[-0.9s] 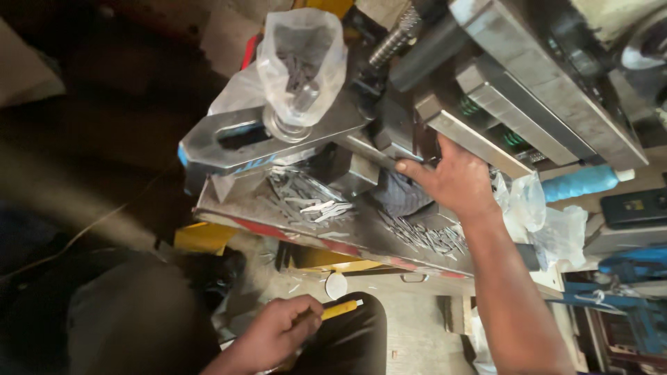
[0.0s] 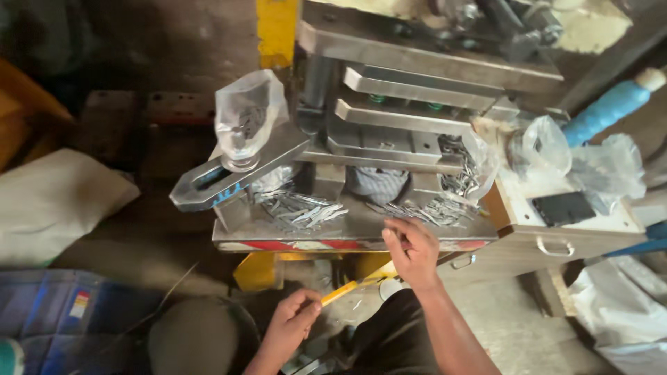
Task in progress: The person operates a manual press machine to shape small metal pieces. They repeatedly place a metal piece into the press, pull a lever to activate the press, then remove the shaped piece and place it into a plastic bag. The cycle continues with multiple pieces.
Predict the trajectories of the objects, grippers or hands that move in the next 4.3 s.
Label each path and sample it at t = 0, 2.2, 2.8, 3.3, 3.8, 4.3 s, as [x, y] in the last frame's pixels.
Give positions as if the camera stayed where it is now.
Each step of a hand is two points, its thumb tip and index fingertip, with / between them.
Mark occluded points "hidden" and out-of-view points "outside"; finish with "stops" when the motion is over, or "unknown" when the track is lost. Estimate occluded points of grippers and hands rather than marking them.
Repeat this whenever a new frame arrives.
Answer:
yellow stick tool: [338, 293] hidden [341, 319] [344, 316] [344, 321] [333, 325]
left hand: [321, 304]/[324, 302] [323, 301]/[323, 297] [333, 331]/[336, 323] [335, 330]/[337, 324] [334, 332]/[337, 325] [324, 337]/[325, 330]
right hand: [384, 230]/[388, 218] [383, 214]/[390, 205] [374, 170]/[408, 121] [379, 163]/[414, 117] [372, 229]/[375, 221] [372, 228]/[373, 228]

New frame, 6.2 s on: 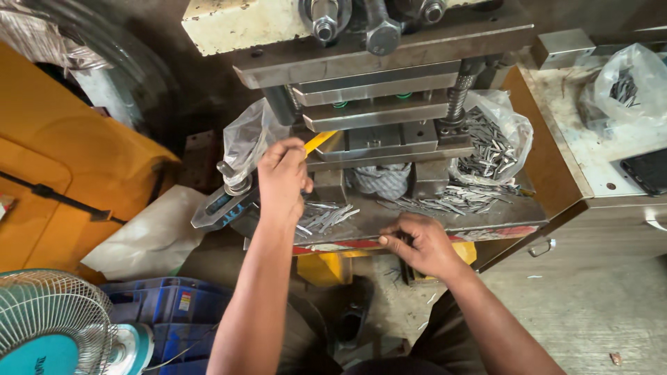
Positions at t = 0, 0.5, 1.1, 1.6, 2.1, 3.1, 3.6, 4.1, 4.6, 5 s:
yellow stick tool: [318, 141] [319, 152] [329, 144] [331, 144] [333, 144] [391, 284] [400, 284] [396, 284] [393, 290] [394, 290]
left hand: [300, 150]/[302, 144] [303, 170]/[303, 166] [311, 156]/[313, 151] [312, 156]/[311, 151] [318, 160]/[316, 155] [375, 285]/[378, 281] [387, 286]/[390, 282] [382, 287]/[386, 281] [383, 292]/[386, 287] [384, 293]/[387, 290]
right hand: [382, 241]/[387, 235] [383, 242]/[389, 236] [381, 243]/[385, 235] [378, 243]/[385, 236] [382, 241]/[389, 235] [339, 163]/[344, 124] [268, 132]/[261, 122] [313, 166]/[308, 155] [347, 157]/[359, 107] [349, 156]/[362, 112]

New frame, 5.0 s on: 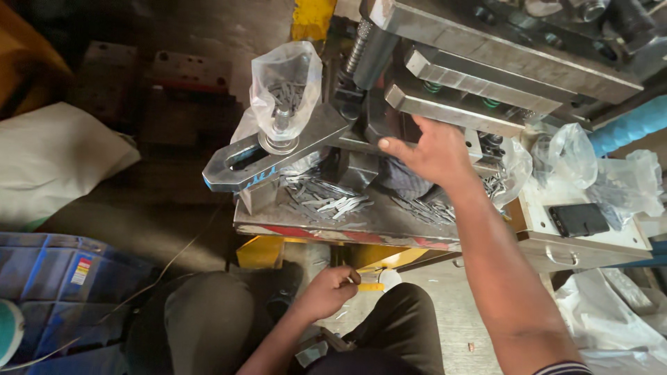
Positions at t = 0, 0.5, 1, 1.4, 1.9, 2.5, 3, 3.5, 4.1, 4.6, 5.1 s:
small thin metal strip: hidden hidden hidden hidden [395, 122] hidden hidden hidden hidden hidden [383, 221]
right hand: [383, 144]/[402, 101] [390, 134]/[418, 114] [386, 148]/[406, 102] [378, 145]/[388, 120] [401, 139]/[408, 136] [386, 152]/[404, 116] [391, 152]/[414, 93] [387, 150]/[416, 103] [383, 210]/[391, 198] [335, 244]/[344, 228] [384, 232]/[394, 232]

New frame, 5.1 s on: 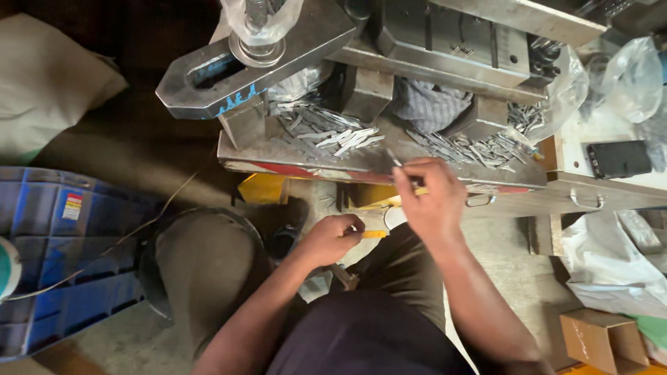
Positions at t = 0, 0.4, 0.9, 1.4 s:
right hand: [394, 170]/[406, 171] [412, 170]/[416, 164] [403, 177]/[420, 151] [413, 175]/[420, 170]

